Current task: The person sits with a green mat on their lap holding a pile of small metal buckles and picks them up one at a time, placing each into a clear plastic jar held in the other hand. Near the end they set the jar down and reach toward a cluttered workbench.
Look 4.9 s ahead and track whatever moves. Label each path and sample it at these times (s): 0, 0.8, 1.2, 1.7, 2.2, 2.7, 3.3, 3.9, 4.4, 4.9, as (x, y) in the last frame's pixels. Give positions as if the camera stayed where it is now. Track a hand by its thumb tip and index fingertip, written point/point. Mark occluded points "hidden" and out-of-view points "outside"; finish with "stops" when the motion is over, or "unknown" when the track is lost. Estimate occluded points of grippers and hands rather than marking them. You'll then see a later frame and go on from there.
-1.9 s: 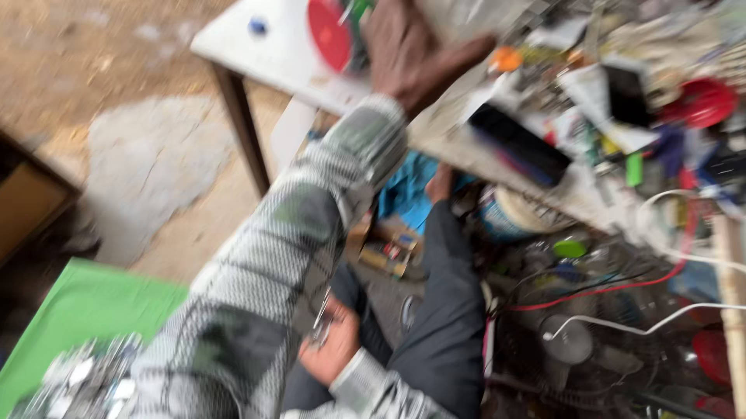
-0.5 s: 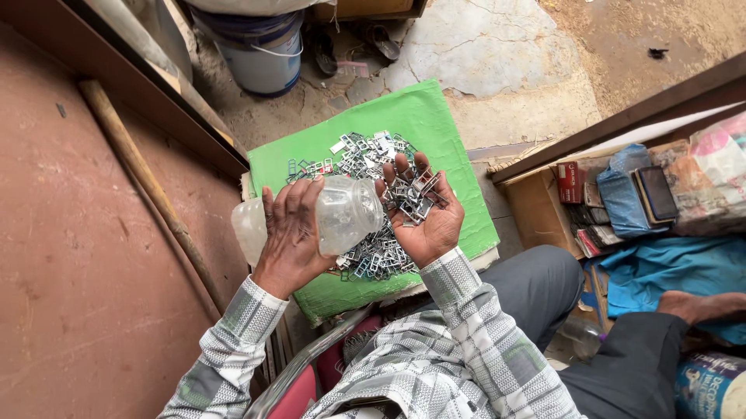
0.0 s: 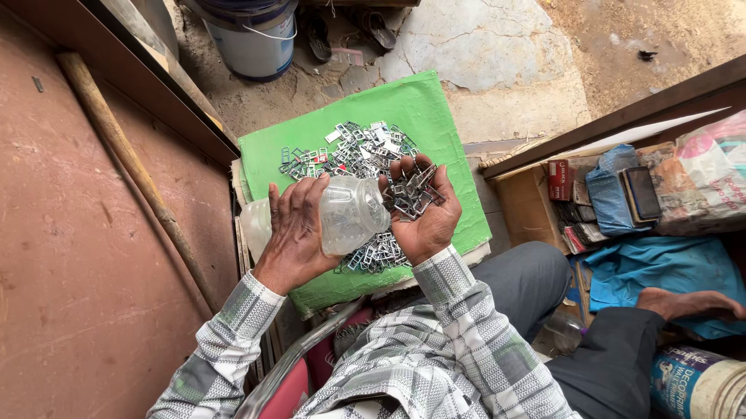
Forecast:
clear plastic jar: (317, 219) (315, 195) (325, 178) (332, 161) (339, 159) (344, 152) (279, 113) (285, 115) (288, 113) (284, 108)
handful of small metal buckles: (411, 192) (411, 169) (436, 159) (425, 136) (425, 139) hidden hidden hidden hidden hidden
left hand: (346, 257)/(323, 177) (344, 238)/(318, 156) (346, 230)/(318, 144) (353, 211)/(335, 123) (363, 208)/(344, 121) (368, 199)/(337, 112) (311, 158)/(256, 80) (314, 164)/(269, 81) (320, 155)/(272, 79) (314, 153)/(266, 76)
right hand: (448, 166)/(423, 158) (447, 144)/(432, 131) (471, 135)/(463, 119) (473, 114)/(443, 95) (483, 119)/(454, 99) (492, 104)/(439, 60) (419, 208)/(437, 174) (388, 176)/(393, 157) (426, 163)/(432, 151) (434, 168)/(429, 140)

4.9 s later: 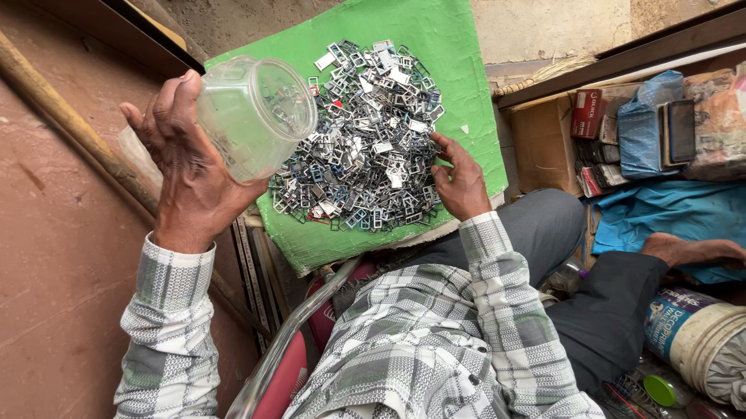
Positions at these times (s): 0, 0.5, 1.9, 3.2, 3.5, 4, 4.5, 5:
clear plastic jar: (227, 121) (240, 119) (258, 107) (266, 98) (262, 95) (259, 99) (269, 101) (275, 104)
left hand: (279, 171)/(190, 83) (292, 166)/(201, 80) (305, 165)/(228, 59) (309, 162)/(244, 49) (307, 159)/(239, 48) (308, 154)/(234, 50) (315, 154)/(247, 52) (320, 160)/(258, 56)
right hand: (436, 166)/(431, 128) (387, 180)/(415, 130) (403, 202)/(419, 158) (372, 193)/(371, 149) (393, 177)/(401, 149) (403, 169)/(406, 139) (395, 166)/(404, 149) (385, 176)/(385, 119)

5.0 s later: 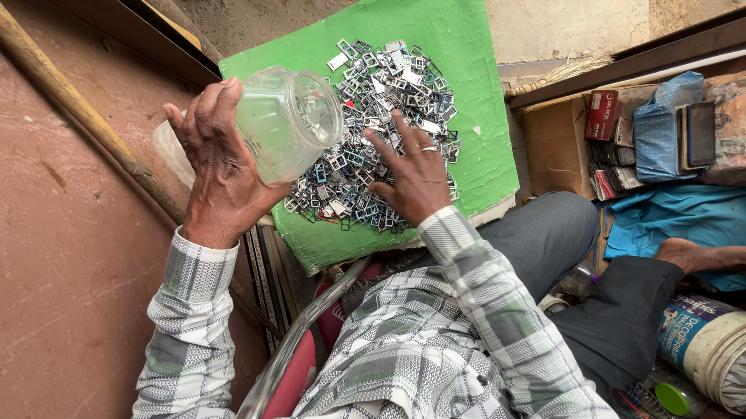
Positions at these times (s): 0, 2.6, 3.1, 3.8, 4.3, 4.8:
clear plastic jar: (255, 128) (234, 126) (220, 124) (224, 129) stops
left hand: (304, 179)/(235, 85) (284, 172)/(205, 81) (278, 170)/(190, 78) (283, 173)/(196, 83) (283, 177)/(198, 87) (281, 178)/(198, 89)
right hand: (374, 190)/(372, 135) outside (323, 219)/(310, 166) (359, 195)/(352, 150) (380, 183)/(369, 165) (393, 176)/(389, 161)

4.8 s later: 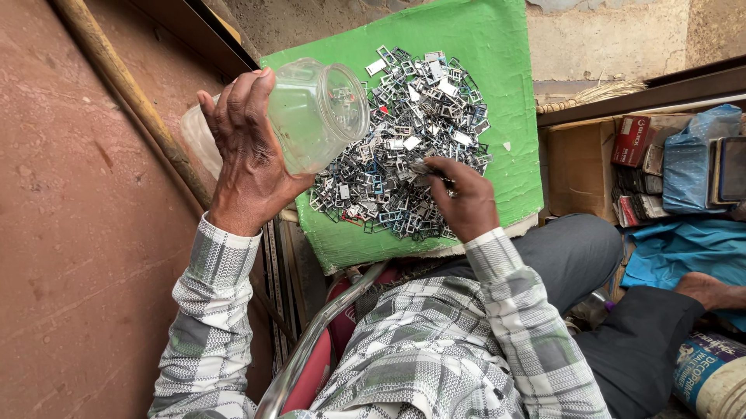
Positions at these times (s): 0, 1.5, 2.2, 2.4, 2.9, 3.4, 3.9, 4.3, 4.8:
clear plastic jar: (280, 121) (311, 127) (313, 118) (314, 118) stops
handful of small metal buckles: (424, 171) (452, 185) (455, 179) (456, 177) (462, 175) (461, 177) (462, 178) (463, 176) (480, 197)
left hand: (327, 169)/(267, 74) (344, 184)/(303, 86) (347, 174)/(304, 78) (346, 175)/(306, 77) (349, 172)/(308, 73) stops
right hand: (430, 178)/(428, 163) (488, 171)/(450, 154) (456, 183)/(458, 149) (462, 181)/(460, 150) (504, 171)/(462, 143) (507, 161)/(460, 142) (505, 163)/(466, 144) (460, 197)/(466, 142) (497, 165)/(484, 179)

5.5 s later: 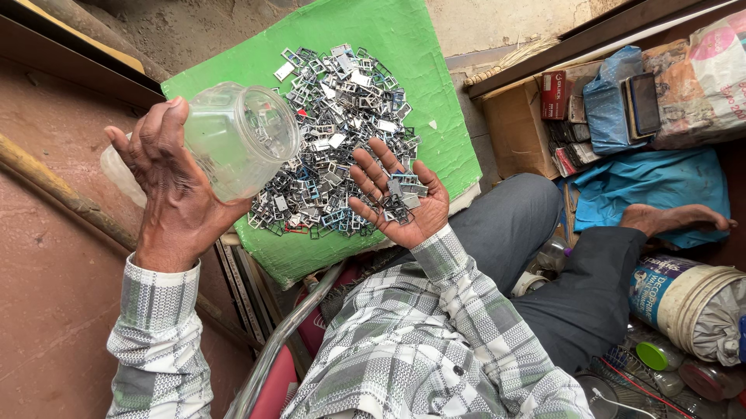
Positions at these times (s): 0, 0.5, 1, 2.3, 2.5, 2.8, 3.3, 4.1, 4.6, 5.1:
clear plastic jar: (206, 143) (209, 142) (209, 149) (243, 166) (277, 179) (297, 192) (291, 193) (288, 196) (240, 172) (216, 167)
handful of small metal buckles: (402, 196) (400, 192) (401, 197) (405, 187) (415, 177) (416, 168) (402, 178) hidden hidden hidden
left hand: (265, 196)/(180, 104) (264, 199)/(185, 105) (265, 203)/(184, 111) (286, 217)/(237, 127) (308, 232)/(276, 143) (330, 238)/(304, 153) (321, 241)/(295, 152) (323, 242)/(283, 154) (287, 223)/(207, 135) (267, 224)/(191, 132)
right hand: (419, 160)/(374, 140) (418, 160)/(378, 130) (421, 165)/(379, 133) (463, 147)/(398, 124) (480, 140)/(413, 108) (503, 142)/(423, 95) (499, 152)/(419, 94) (493, 154)/(423, 75) (440, 161)/(391, 129) (408, 195)/(428, 157)

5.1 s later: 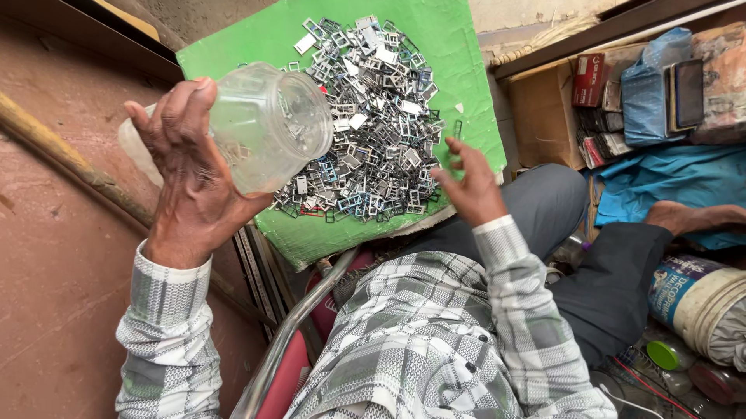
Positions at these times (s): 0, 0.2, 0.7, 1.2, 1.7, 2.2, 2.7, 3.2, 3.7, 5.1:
clear plastic jar: (233, 130) (235, 131) (240, 134) (240, 135) (245, 135) (247, 136) (245, 138) (256, 146) (261, 149) (279, 159)
handful of small metal buckles: hidden hidden hidden hidden (411, 156) (411, 149) (429, 151) (410, 156) (405, 157) (423, 141)
left hand: (283, 194)/(209, 90) (284, 195)/(213, 92) (288, 195)/(216, 93) (289, 196)/(219, 95) (289, 200)/(224, 94) (296, 197)/(228, 94) (299, 198)/(228, 99) (296, 198)/(249, 104) (303, 203)/(259, 108) (318, 209)/(290, 117)
right hand: (427, 172)/(451, 133) (399, 197)/(447, 144) (445, 147)/(462, 97) (387, 169)/(444, 105) (382, 175)/(420, 124) (403, 158)/(413, 130) (423, 149)/(425, 129) (414, 149)/(411, 135) (417, 144)/(410, 130) (448, 132)/(429, 113)

